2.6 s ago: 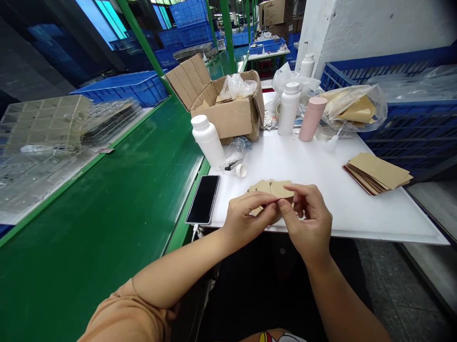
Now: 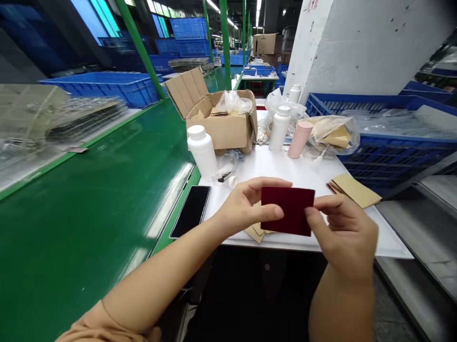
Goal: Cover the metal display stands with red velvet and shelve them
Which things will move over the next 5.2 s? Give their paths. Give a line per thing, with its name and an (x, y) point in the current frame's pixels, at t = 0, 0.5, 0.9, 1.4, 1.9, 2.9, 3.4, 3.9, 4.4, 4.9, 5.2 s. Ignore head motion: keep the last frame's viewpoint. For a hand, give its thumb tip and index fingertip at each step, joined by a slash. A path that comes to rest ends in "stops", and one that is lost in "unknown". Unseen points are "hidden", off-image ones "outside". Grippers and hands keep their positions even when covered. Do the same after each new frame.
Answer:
red velvet sheet with tan backing: (287, 210) (278, 211) (280, 213) (294, 219) (302, 207) (294, 201) (302, 203) (292, 213) (296, 215) stops
red velvet sheet with tan backing: (356, 190) (356, 190) (356, 190) (356, 190) (356, 190) (356, 190) (356, 190) (356, 190) (358, 187) (360, 186) (366, 188)
left hand: (289, 212)/(283, 185) (296, 219)/(292, 217) (296, 223)/(291, 220) (290, 217)/(284, 194) (290, 222)/(298, 213) (280, 212)/(280, 215) (264, 198)/(272, 184) (280, 237)/(283, 216) stops
right hand: (307, 209)/(310, 207) (296, 224)/(295, 222) (296, 225)/(296, 226) (302, 221)/(302, 224) (297, 214)/(298, 217) (292, 210)/(288, 210) (309, 196)/(313, 188) (296, 204)/(295, 194) (355, 202)/(360, 195) (366, 201)/(364, 200) (382, 201)/(379, 197)

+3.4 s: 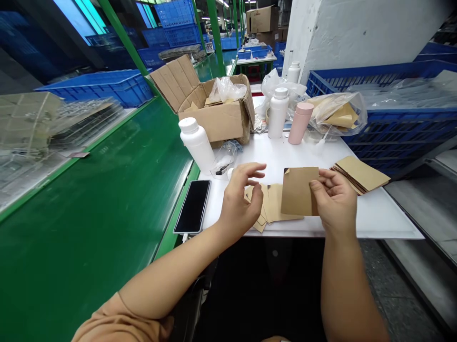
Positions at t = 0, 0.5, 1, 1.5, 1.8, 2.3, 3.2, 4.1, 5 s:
red velvet sheet with tan backing: (299, 191) (290, 201) (290, 194) stops
red velvet sheet with tan backing: (363, 173) (363, 173) (362, 170) (364, 168) (370, 170) (318, 169) hidden (287, 207) (282, 208)
left hand: (260, 188)/(267, 174) (281, 226)/(283, 204) (281, 225)/(282, 205) (281, 226)/(281, 204) (281, 226)/(281, 204) (287, 211)/(273, 169) (289, 210)/(281, 208) (291, 214)/(281, 211) (290, 218)/(280, 215)
right hand: (309, 183)/(313, 174) (297, 192)/(295, 181) (360, 185)/(365, 178) (371, 183)/(369, 183) (389, 182)/(386, 178) (334, 188)/(342, 188) (292, 211)/(292, 212) (291, 213)/(290, 216) (288, 217)/(287, 219)

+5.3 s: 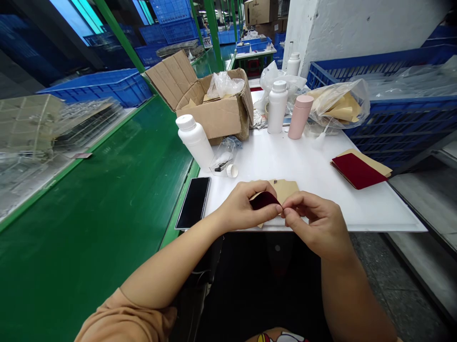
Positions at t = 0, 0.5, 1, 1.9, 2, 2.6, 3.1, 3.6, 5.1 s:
red velvet sheet with tan backing: (264, 199) (265, 201) (284, 196) (284, 196) (284, 196) (287, 193) (271, 205) (299, 196) (292, 191)
red velvet sheet with tan backing: (358, 170) (358, 170) (358, 170) (358, 170) (358, 170) (358, 170) (358, 170) (358, 170) (277, 211)
left hand: (284, 211)/(275, 208) (284, 215)/(277, 211) (285, 209)/(288, 199) (281, 204)/(288, 197) (281, 203)/(287, 197) (278, 201)/(281, 200) (268, 185)/(267, 186) (283, 224)/(288, 205) (274, 224)/(276, 203)
right hand: (285, 211)/(284, 213) (284, 212)/(285, 217) (290, 199)/(291, 202) (285, 199)/(289, 203) (284, 199)/(288, 204) (283, 197)/(283, 197) (280, 193)/(280, 182) (304, 185)/(308, 173) (271, 197)/(270, 198)

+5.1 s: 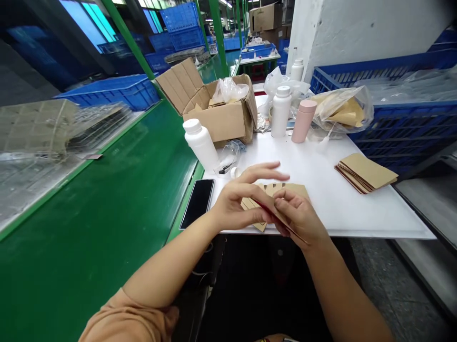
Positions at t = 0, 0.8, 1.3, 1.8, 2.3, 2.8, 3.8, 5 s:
red velvet sheet with tan backing: (280, 213) (253, 237) (249, 238) (245, 239) (245, 239) (279, 213) (288, 199) (318, 191)
left hand: (278, 226)/(280, 206) (280, 223)/(279, 228) (275, 226)/(276, 232) (272, 226)/(272, 230) (271, 225)/(270, 229) (279, 206)/(277, 191) (282, 208)/(287, 204) (279, 209)/(287, 190)
right hand: (274, 199)/(274, 200) (287, 222)/(285, 223) (283, 225)/(283, 231) (280, 225)/(281, 229) (280, 224)/(280, 228) (288, 210)/(290, 215) (287, 204)/(289, 208) (321, 182)/(331, 172)

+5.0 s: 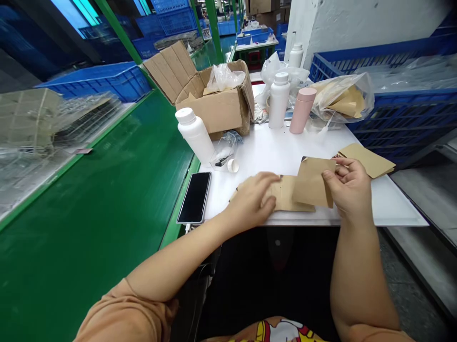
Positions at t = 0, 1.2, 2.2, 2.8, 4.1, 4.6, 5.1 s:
red velvet sheet with tan backing: (315, 181) (305, 192) stops
red velvet sheet with tan backing: (370, 160) (354, 159) (370, 151) (377, 152) (280, 306) (292, 288) (289, 296)
red velvet sheet with tan backing: hidden hidden (358, 159) (347, 173) stops
left hand: (276, 200)/(285, 181) (287, 227)/(293, 202) (289, 225)/(297, 202) (293, 228)/(294, 201) (298, 278)/(280, 256) (313, 281)/(305, 262) (310, 283)/(301, 268)
right hand: (318, 173)/(329, 163) (366, 171)/(369, 168) (409, 156)/(400, 149) (397, 159)/(389, 154) (286, 260)/(283, 255) (315, 280)/(311, 279) (316, 285)/(314, 290)

